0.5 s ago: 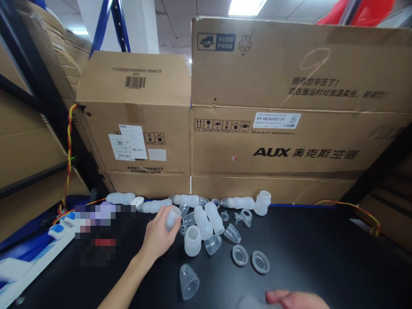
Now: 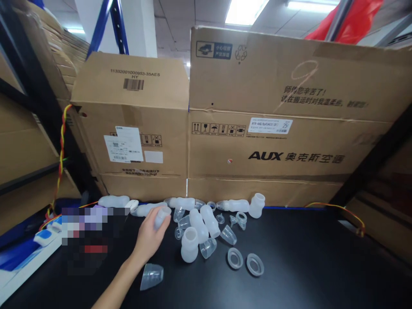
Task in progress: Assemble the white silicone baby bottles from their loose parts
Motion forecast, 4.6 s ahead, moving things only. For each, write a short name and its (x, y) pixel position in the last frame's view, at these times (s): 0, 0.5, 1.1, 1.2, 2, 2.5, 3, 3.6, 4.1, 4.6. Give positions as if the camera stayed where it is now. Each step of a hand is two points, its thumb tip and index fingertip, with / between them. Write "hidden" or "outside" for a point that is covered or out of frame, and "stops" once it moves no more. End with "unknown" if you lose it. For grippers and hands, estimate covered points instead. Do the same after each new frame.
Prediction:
white silicone bottle: (162, 217) (153, 211) (159, 212) (159, 212) (166, 219) (167, 217) (161, 244) stops
white silicone bottle: hidden (241, 226) (253, 230) (255, 223) (254, 222) (256, 229) stops
white silicone bottle: (235, 206) (235, 206) (235, 206) (235, 206) (235, 206) (235, 206) (227, 206) (241, 189) (243, 281) (245, 271)
white silicone bottle: (148, 209) (148, 209) (148, 209) (148, 209) (148, 209) (148, 209) (138, 211) (141, 203) (137, 206) (156, 216)
left hand: (166, 216)/(166, 210) (161, 212)/(158, 208) (164, 214)/(155, 200) (164, 213)/(155, 200) (167, 220)/(162, 202) (170, 221)/(168, 209) (133, 207)/(130, 209) (136, 204)/(131, 200) (139, 208)/(140, 194) (167, 218)/(160, 197)

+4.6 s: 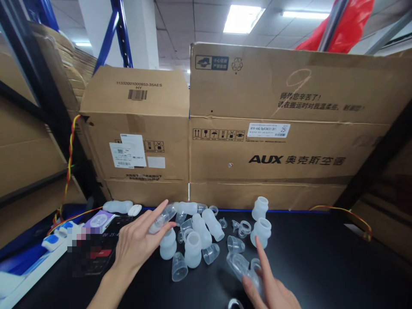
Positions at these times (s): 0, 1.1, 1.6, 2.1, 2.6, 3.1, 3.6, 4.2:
white silicone bottle: (250, 276) (343, 275) (312, 276) (275, 277) (232, 277) (217, 262) (241, 257) (241, 257)
white silicone bottle: (160, 221) (120, 223) (120, 295) outside outside (202, 293) (210, 282) (212, 266)
clear plastic cap: (237, 264) (285, 265) stops
left hand: (171, 223)/(164, 202) (140, 220)/(135, 203) (122, 279)/(119, 262) (165, 266)/(146, 293) (186, 240)/(173, 260) (189, 248)/(183, 266) (194, 252)/(190, 256) (199, 263)/(189, 247)
right hand: (246, 276)/(254, 240) (311, 261)/(313, 248) unknown

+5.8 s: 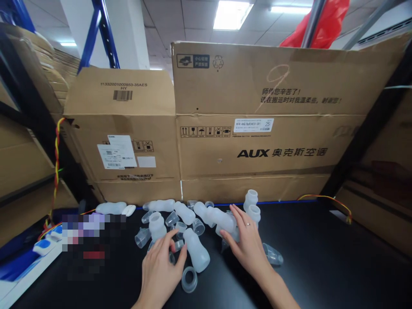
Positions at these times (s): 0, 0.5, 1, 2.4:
white silicone bottle: (224, 221) (226, 230) stops
white silicone bottle: (196, 250) (197, 248) (210, 264) (187, 263)
left hand: (183, 245)/(179, 233) (197, 270)/(205, 264) (204, 278)/(200, 252) (140, 217)/(147, 212)
right hand: (225, 230)/(230, 208) (245, 245)/(242, 234) (232, 265)/(224, 253) (224, 261)/(214, 245)

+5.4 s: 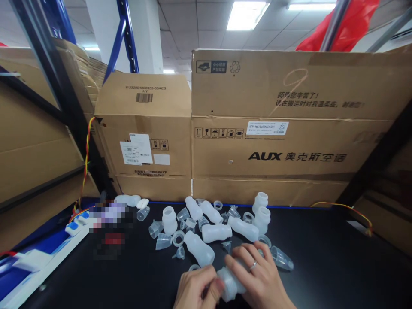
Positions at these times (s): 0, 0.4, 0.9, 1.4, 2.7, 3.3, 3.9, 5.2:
white silicone bottle: (230, 282) (243, 232) (293, 219) (278, 226) (291, 228) stops
translucent screw ring: (216, 283) (218, 268) (220, 252) stops
left hand: (219, 274)/(214, 301) (207, 238)/(205, 251) (198, 225)/(199, 216) (234, 278)/(236, 267) unknown
right hand: (242, 261)/(228, 258) (236, 235)/(241, 220) (285, 211)/(299, 209) (268, 224)/(270, 214) (256, 221)/(260, 211) (259, 221)/(263, 212) stops

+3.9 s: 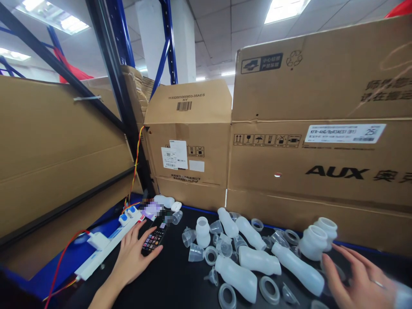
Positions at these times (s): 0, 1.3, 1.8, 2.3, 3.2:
left hand: (156, 245)/(155, 229) (157, 245)/(152, 233) (163, 244)/(161, 229) (163, 242)/(162, 226) (150, 247)/(146, 233)

